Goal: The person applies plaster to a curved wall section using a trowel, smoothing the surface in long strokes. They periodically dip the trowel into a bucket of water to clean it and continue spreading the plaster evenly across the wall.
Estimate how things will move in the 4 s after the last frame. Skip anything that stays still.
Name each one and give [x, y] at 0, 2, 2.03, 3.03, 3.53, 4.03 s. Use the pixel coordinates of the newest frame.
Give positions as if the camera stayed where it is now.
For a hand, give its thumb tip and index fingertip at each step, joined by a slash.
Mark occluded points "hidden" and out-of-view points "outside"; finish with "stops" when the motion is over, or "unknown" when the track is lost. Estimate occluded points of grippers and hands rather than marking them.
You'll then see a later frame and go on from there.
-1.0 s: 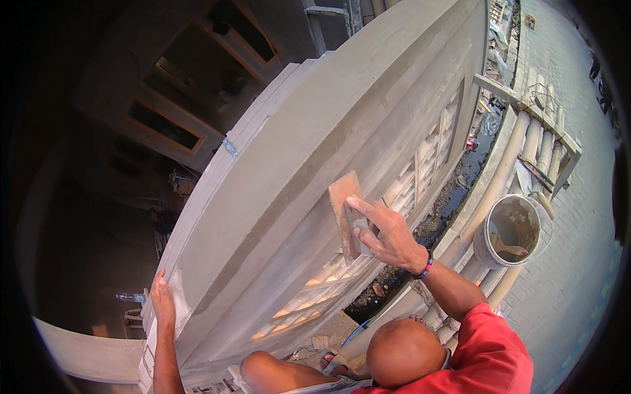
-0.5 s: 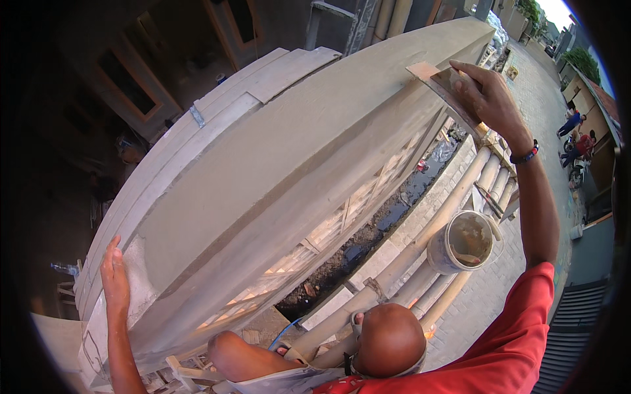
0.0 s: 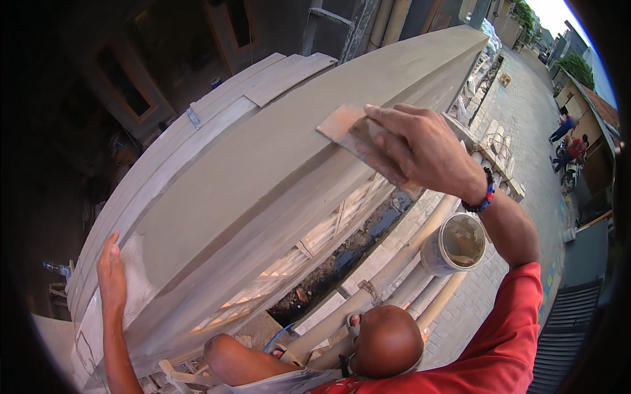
rectangular plastering trowel: [367, 148] [455, 250] [453, 252] [458, 246] [471, 243] [499, 235]
left hand: [115, 242]/[117, 234] [96, 235]/[101, 227] [95, 237]/[101, 229] [99, 240]/[105, 231] [108, 242]/[112, 235] [111, 240]/[111, 227]
right hand: [391, 140]/[381, 112] [463, 237]/[463, 236] [461, 237]/[461, 235] [467, 230]/[468, 232] [487, 235]/[487, 231] [511, 234]/[510, 226]

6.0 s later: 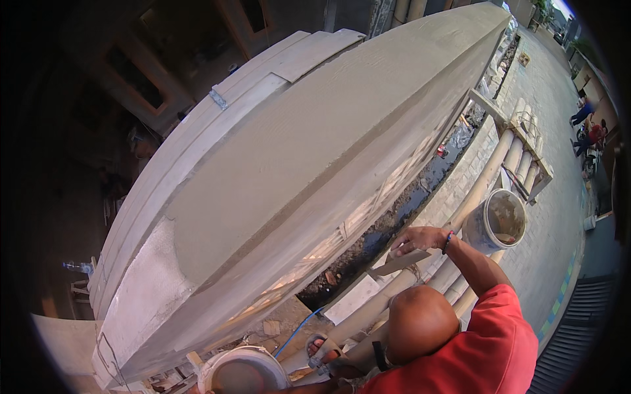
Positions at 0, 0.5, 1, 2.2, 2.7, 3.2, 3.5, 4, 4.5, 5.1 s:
rectangular plastering trowel: [401, 261] [409, 261] [421, 268] [399, 287] [406, 298] [443, 269] [507, 219] [499, 252] [428, 279] [435, 279]
white plaster bucket with wire handle: [243, 374] [278, 354] [358, 295] [387, 279] [392, 287] [381, 285] [389, 264] [416, 259] [426, 265] [426, 262]
left hand: outside/[207, 393] [237, 356]/[231, 349] [320, 304]/[321, 290] [353, 280]/[352, 267] [357, 284]/[358, 271] [351, 285]/[354, 269] [360, 269]/[363, 255] [387, 266]/[384, 255] [399, 266]/[397, 251] [398, 268]/[395, 257]
right hand: [397, 255]/[393, 250] [415, 256]/[406, 248] [426, 259]/[416, 250] [401, 279]/[395, 277] [410, 289]/[401, 289] [462, 253]/[451, 250] [516, 207]/[514, 206] [510, 237]/[500, 235] [439, 270]/[432, 265] [448, 264]/[438, 267]

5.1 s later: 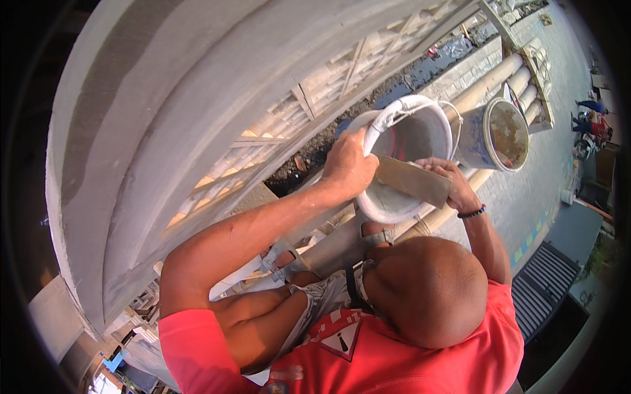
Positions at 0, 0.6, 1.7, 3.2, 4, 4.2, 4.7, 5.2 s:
rectangular plastering trowel: [412, 180] [386, 72] [255, 56] [245, 26] [218, 15] [231, 80] [191, 46] [531, 0]
white plaster bucket with wire handle: [402, 158] [310, 177] [297, 187] [296, 191] [296, 188] [298, 187] [293, 186] [297, 180]
left hand: [367, 156]/[365, 141] [268, 188]/[267, 171] [259, 199]/[258, 186] [257, 204]/[259, 187] [258, 199]/[258, 184] [257, 200]/[257, 185] [257, 199]/[256, 183] [258, 195]/[257, 177]
right hand: [431, 166]/[418, 167] [384, 114]/[396, 45] [298, 80]/[283, 19] [277, 57]/outside [253, 57]/outside [264, 95]/[216, 32] [226, 91]/[175, 22] unknown

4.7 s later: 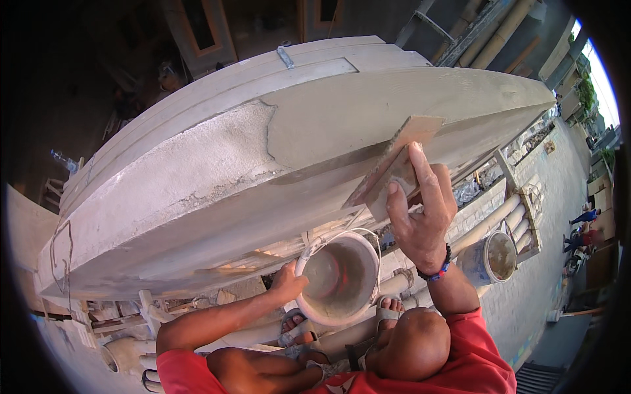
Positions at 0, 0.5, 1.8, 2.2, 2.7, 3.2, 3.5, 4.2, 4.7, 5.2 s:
rectangular plastering trowel: [392, 164] [511, 180] [430, 144] [433, 140] [381, 153] [360, 179] [471, 197] [459, 134] [451, 157] [416, 155]
left hand: [303, 279]/[304, 268] [303, 277]/[304, 263] [306, 278]/[304, 267] [301, 278]/[302, 265] [303, 278]/[304, 264] [305, 277]/[305, 263] [312, 275]/[313, 262] [315, 272]/[315, 257] [309, 275]/[308, 264] [302, 277]/[304, 264]
right hand: [390, 194]/[401, 152] [520, 185]/[526, 147] [433, 166]/[450, 131] [432, 166]/[452, 129] [389, 185]/[401, 138] [369, 209]/[370, 166] [484, 215]/[491, 172] [475, 130]/[455, 118] [458, 165]/[473, 128] [418, 177]/[435, 133]

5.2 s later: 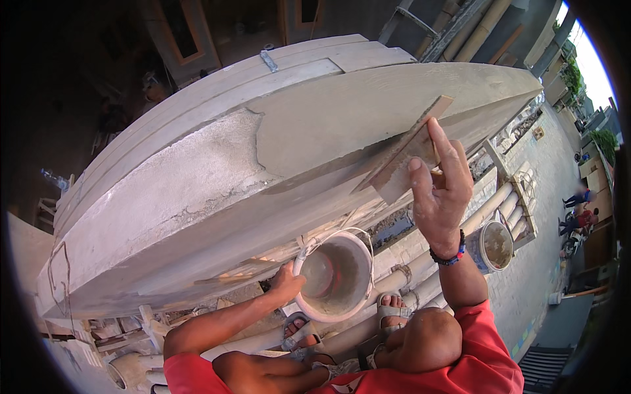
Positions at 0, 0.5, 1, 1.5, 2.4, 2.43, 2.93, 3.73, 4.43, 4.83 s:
rectangular plastering trowel: [404, 150] [335, 176] [334, 227] [347, 146] [438, 140] [437, 133] [420, 138] [405, 149] [404, 218] [499, 134]
left hand: [300, 279]/[300, 266] [303, 279]/[303, 265] [309, 278]/[307, 260] [311, 275]/[313, 260] [308, 278]/[306, 266] [307, 278]/[305, 267] [301, 282]/[302, 269] [297, 281]/[297, 269] [307, 281]/[307, 267] [311, 275]/[312, 259]
right hand: [407, 171]/[422, 127] [343, 209]/[340, 169] [360, 244]/[337, 211] [381, 126]/[335, 141] [450, 151]/[459, 113] [447, 144]/[459, 107] [431, 149]/[439, 116] [411, 164]/[426, 125] [422, 234]/[417, 202] [509, 142]/[499, 88]

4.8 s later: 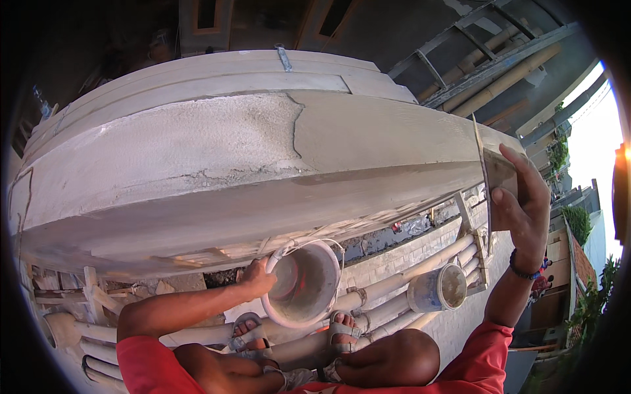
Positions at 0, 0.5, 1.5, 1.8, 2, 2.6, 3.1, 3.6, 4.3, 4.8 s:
rectangular plastering trowel: [491, 185] [441, 160] [427, 195] [382, 199] [423, 176] [341, 194] [351, 227] [432, 163] [456, 180] [437, 176]
white plaster bucket with wire handle: [301, 284] [303, 285] [290, 288] [287, 287] [288, 287] [283, 294] [287, 297] [290, 288] stops
left hand: [271, 277]/[273, 262] [271, 279]/[273, 264] [258, 283]/[259, 269] [259, 284]/[260, 271] [259, 288]/[261, 271] [252, 288]/[251, 272] [257, 286]/[258, 272] [257, 286]/[258, 273] [259, 285]/[260, 271] [254, 290]/[258, 274]
right hand: [498, 193]/[501, 150] [443, 165]/[428, 151] [424, 204]/[445, 181] [375, 214]/[395, 188] [408, 189]/[435, 167] [328, 220]/[354, 187] [346, 256]/[359, 224] [444, 161]/[433, 150] [456, 185]/[474, 166] [427, 188]/[448, 169]

